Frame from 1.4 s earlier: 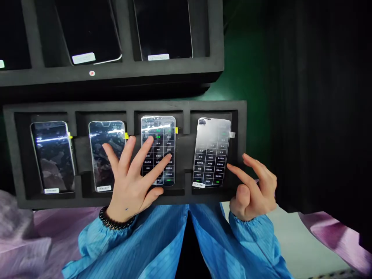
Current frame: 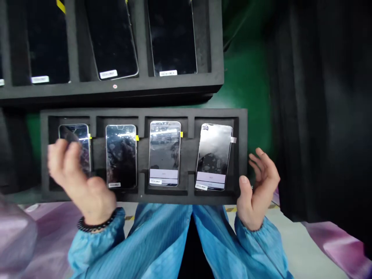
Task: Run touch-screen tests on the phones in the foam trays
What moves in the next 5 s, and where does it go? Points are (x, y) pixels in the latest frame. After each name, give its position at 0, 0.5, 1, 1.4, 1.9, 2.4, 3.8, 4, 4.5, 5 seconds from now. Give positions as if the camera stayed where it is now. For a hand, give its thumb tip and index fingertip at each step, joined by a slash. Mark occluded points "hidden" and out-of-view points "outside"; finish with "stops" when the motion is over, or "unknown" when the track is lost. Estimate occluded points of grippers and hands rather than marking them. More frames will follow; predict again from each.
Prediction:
black foam tray with four phones: (143, 155) (155, 159) (172, 164) (166, 166) stops
right hand: (240, 177)/(263, 156) (205, 212)/(208, 209) (173, 179)/(166, 165) (176, 179)/(157, 169) (160, 186)/(150, 161) (153, 209)/(144, 200) (147, 195)/(146, 192) (140, 181)/(132, 166) (137, 179)/(127, 159) (123, 174)/(128, 159)

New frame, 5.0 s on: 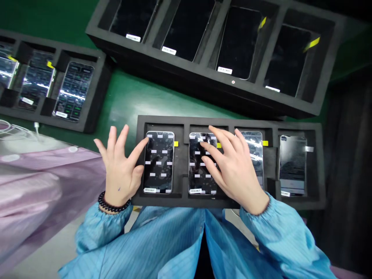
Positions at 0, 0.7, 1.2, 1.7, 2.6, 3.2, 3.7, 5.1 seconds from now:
left hand: (143, 165)/(148, 137) (160, 159)/(164, 132) (151, 168)/(161, 141) (156, 178)/(165, 151) (144, 192)/(155, 165) (152, 193)/(161, 164) (153, 200)/(161, 167) (151, 183)/(148, 150)
right hand: (204, 156)/(201, 145) (205, 154)/(204, 138) (213, 164)/(209, 153) (205, 173)/(200, 159) (218, 178)/(212, 169) (197, 181)/(193, 166) (217, 190)/(210, 179) (201, 212)/(195, 198)

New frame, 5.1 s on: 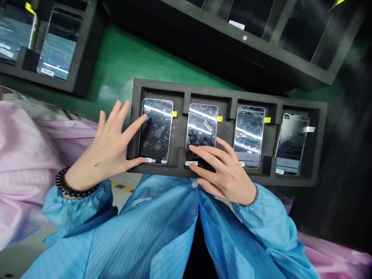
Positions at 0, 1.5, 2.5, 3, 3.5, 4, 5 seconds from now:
left hand: (148, 152)/(147, 115) (145, 134)/(151, 106) (147, 149)/(163, 124) (126, 165)/(142, 144) (162, 114)/(174, 98) (169, 114)/(177, 95) (158, 112)/(157, 102)
right hand: (198, 178)/(192, 168) (222, 144)/(216, 134) (213, 154)/(199, 128) (228, 152)/(229, 124) (211, 113)/(205, 105) (198, 112)/(193, 103) (222, 113)/(219, 106)

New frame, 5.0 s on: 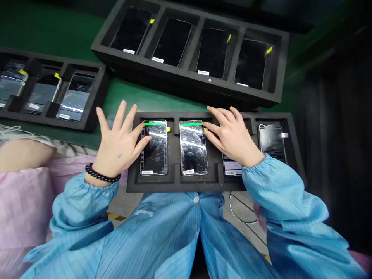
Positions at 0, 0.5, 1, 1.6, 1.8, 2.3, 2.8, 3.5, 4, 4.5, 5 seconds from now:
left hand: (152, 137)/(152, 129) (151, 154)/(150, 138) (147, 176)/(148, 157) (142, 197)/(148, 176) (140, 198)/(149, 175) (148, 200)/(158, 174) (158, 203)/(167, 172) (143, 203)/(155, 175) (144, 200)/(156, 175) (158, 200)/(169, 171) (160, 200)/(171, 170)
right hand: (205, 131)/(203, 125) (205, 145)/(203, 138) (210, 168)/(205, 161) (212, 180)/(206, 176) (213, 181)/(207, 175) (200, 183)/(193, 175) (189, 185)/(183, 177) (202, 183)/(195, 174) (214, 182)/(205, 174) (210, 181)/(203, 173) (188, 183)/(183, 174)

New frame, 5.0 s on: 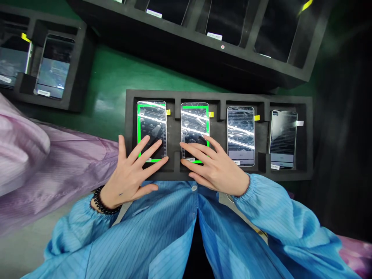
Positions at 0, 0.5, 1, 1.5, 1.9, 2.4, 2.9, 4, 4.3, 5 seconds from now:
left hand: (159, 188)/(170, 158) (156, 152)/(168, 136) (162, 118)/(167, 103) (162, 118)/(167, 105) (162, 121)/(167, 108) (159, 152)/(169, 135) (162, 136)/(170, 120) (140, 175)/(162, 153) (119, 131)/(134, 107) (109, 106)/(124, 92)
right hand: (190, 172)/(184, 162) (191, 145)/(183, 136) (188, 118)/(183, 108) (186, 118)/(183, 110) (186, 118)/(183, 111) (187, 148)/(183, 139) (186, 144)/(182, 135) (192, 171)/(187, 163) (212, 131)/(206, 121) (203, 136)/(197, 129)

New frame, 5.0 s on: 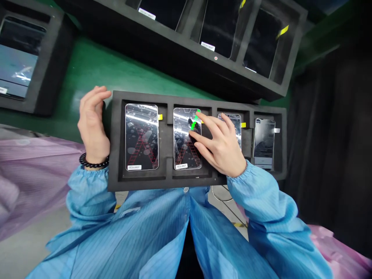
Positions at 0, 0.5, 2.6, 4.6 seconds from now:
left hand: (92, 109)/(110, 94) (93, 110)/(111, 94) outside unknown
right hand: (195, 142)/(190, 135) (182, 178)/(176, 172) (184, 128)/(179, 127) (207, 177)/(198, 167)

